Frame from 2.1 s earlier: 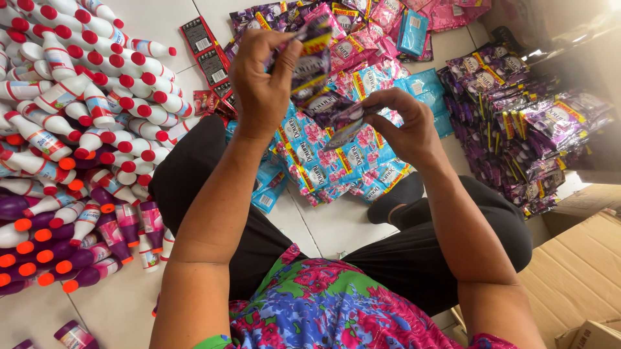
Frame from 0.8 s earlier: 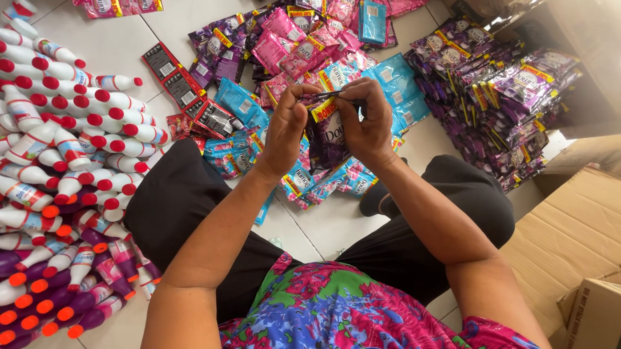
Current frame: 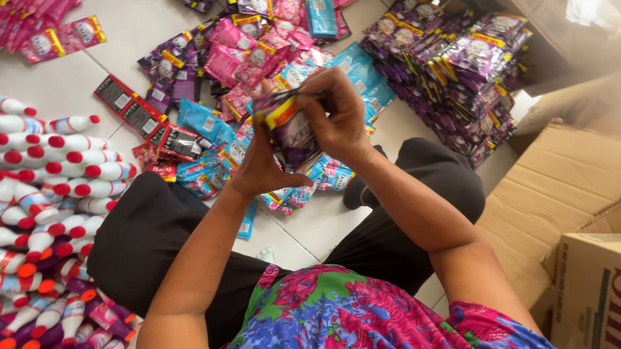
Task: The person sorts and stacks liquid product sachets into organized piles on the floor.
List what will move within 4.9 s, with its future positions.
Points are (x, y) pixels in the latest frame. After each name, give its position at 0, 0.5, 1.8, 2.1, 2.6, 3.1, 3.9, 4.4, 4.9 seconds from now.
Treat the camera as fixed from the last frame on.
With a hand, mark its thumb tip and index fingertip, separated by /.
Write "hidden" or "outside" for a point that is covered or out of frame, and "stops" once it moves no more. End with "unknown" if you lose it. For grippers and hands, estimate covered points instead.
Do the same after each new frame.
folded purple Downy sachet bundle: (291, 128) (289, 135) (317, 85) (380, 59) (436, 62) (516, 87) (512, 100) (508, 103) (547, 89)
left hand: (311, 185)/(253, 92) (291, 151)/(284, 120) (313, 136)/(298, 85) (377, 126)/(361, 61) (431, 89)/(418, 54) (490, 104)/(501, 72) (496, 129)/(499, 108) (480, 119)/(478, 105) (437, 100)/(436, 98)
right hand: (300, 101)/(308, 92) (299, 88)/(303, 75) (331, 87)/(329, 67) (394, 55)/(392, 44) (446, 50)/(435, 48) (523, 88)/(527, 83) (504, 99)/(529, 99) (524, 100)/(530, 110) (573, 88)/(581, 88)

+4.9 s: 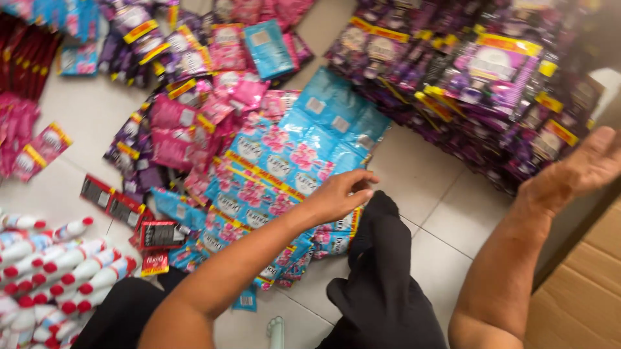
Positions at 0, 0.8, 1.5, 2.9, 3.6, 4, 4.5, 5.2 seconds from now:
long purple Downy sachet strip: (129, 155) (129, 155) (138, 170) (114, 204) (179, 230) (194, 231) (183, 248) (169, 282)
left hand: (370, 194)/(375, 181) (104, 270)/(91, 257) (113, 206)/(90, 203) outside outside outside (83, 321)/(85, 311) outside
right hand: (607, 132)/outside (82, 204)/(68, 187) (107, 193)/(117, 187) outside (122, 303)/(100, 285) (141, 292)/(139, 277) outside/(124, 338) outside

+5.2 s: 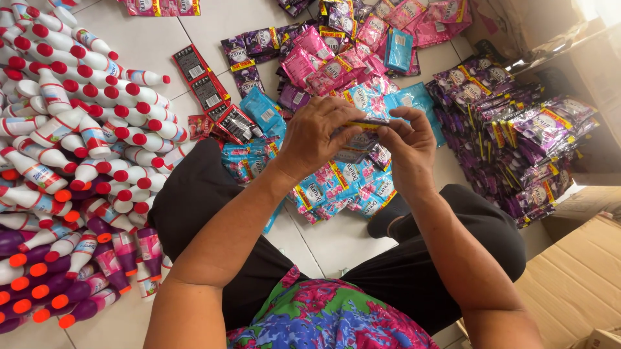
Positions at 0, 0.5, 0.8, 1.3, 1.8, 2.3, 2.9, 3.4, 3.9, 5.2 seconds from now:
long purple Downy sachet strip: (359, 136) (361, 133) (353, 129) (301, 127) (281, 134) (274, 137) (283, 145) (305, 143) (330, 123) (327, 129)
left hand: (361, 131)/(361, 112) (361, 124)/(356, 115) (348, 116)/(346, 110) (268, 100)/(272, 94) (211, 95)/(222, 90) (182, 91)/(201, 95) (208, 101)/(219, 102) (272, 105)/(269, 105) (297, 98)/(296, 94) (331, 112)/(323, 100)
right hand: (384, 130)/(395, 112) (397, 128)/(404, 115) (385, 134)/(388, 108) (334, 163)/(336, 140) (354, 164)/(354, 142) (351, 178)/(366, 144) (370, 164)/(376, 158) (389, 122)/(388, 116) (395, 93)/(393, 81) (367, 122)/(347, 114)

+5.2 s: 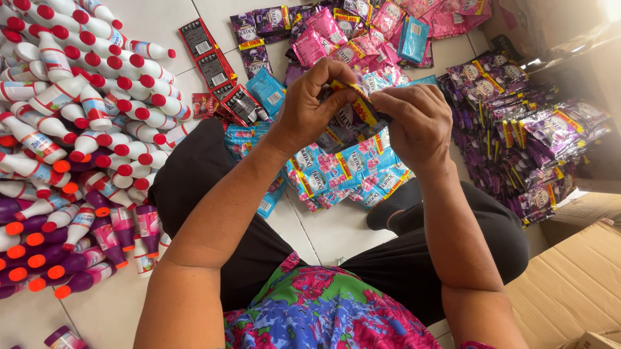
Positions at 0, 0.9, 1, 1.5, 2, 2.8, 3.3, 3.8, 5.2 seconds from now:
long purple Downy sachet strip: (351, 111) (344, 105) (343, 105) (333, 93) (355, 92) (375, 111) (364, 117) (358, 127) (326, 258)
purple Downy sachet strip: (357, 93) (357, 93) (357, 93) (357, 93) (357, 93) (357, 93) (357, 93) (357, 93) (399, 133)
left hand: (357, 94)/(350, 80) (341, 77)/(335, 72) (340, 76)/(334, 71) (326, 63)/(314, 45) (349, 81)/(348, 73) (372, 115)/(363, 106) (370, 122)/(361, 89) (362, 109)/(357, 100) (334, 264)/(340, 255)
right hand: (393, 107)/(374, 97) (383, 103)/(384, 97) (377, 104)/(378, 98) (364, 108)/(361, 104) (380, 103)/(380, 89) (393, 109)/(396, 101) (388, 108)/(392, 100) (361, 121)/(356, 111) (480, 78)/(443, 64)

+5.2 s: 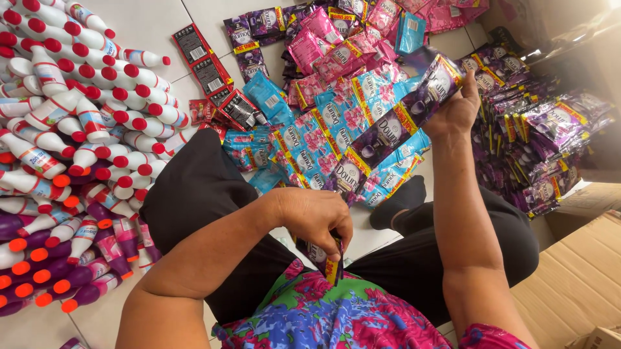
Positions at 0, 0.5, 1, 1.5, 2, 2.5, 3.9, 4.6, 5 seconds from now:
long purple Downy sachet strip: (325, 257) (370, 186) (355, 123) (352, 134) (318, 120) (324, 147) outside (594, 182) (565, 174)
purple Downy sachet strip: (393, 128) (390, 101) (367, 103) (359, 114) (331, 115) (349, 149) outside outside (608, 160)
left hand: (333, 262)/(339, 253) (365, 192)/(370, 183) (352, 119)/(349, 107) (349, 121)/(344, 113) (313, 91)/(305, 91) (323, 89)/(322, 69) (574, 128)/(582, 94) (546, 183)/(543, 179) (530, 179)/(523, 177)
right hand: (475, 69)/(436, 56) (455, 68)/(441, 66) (395, 102)/(373, 102) (391, 120)/(384, 108) (320, 167)/(347, 103) (334, 148)/(322, 121) outside (614, 179)/(615, 178) (577, 178)/(576, 173)

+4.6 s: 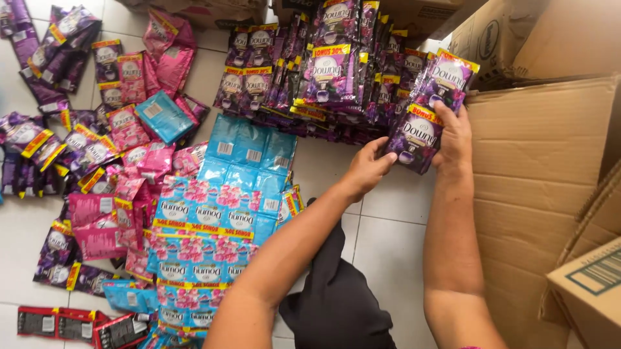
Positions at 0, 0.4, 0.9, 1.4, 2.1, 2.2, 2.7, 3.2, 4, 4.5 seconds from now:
long purple Downy sachet strip: (430, 111) (412, 93) (404, 84) (419, 96) hidden hidden hidden hidden hidden hidden
purple Downy sachet strip: (430, 111) (412, 93) (404, 84) (419, 96) hidden hidden hidden hidden hidden hidden
purple Downy sachet strip: (73, 276) (73, 276) (73, 276) (73, 276) (73, 276) (73, 276) (73, 276) (73, 276) (100, 315) (77, 346)
left hand: (395, 156)/(393, 140) (390, 134)/(386, 130) (390, 140)/(381, 138) (326, 166)/(328, 160) (231, 222)/(235, 214) (205, 246)/(208, 236) outside (69, 344)/(63, 345) outside outside
right hand: (438, 102)/(441, 90) (423, 90)/(420, 80) (408, 85)/(425, 74) (430, 83)/(440, 82) (416, 81)/(413, 75) unknown

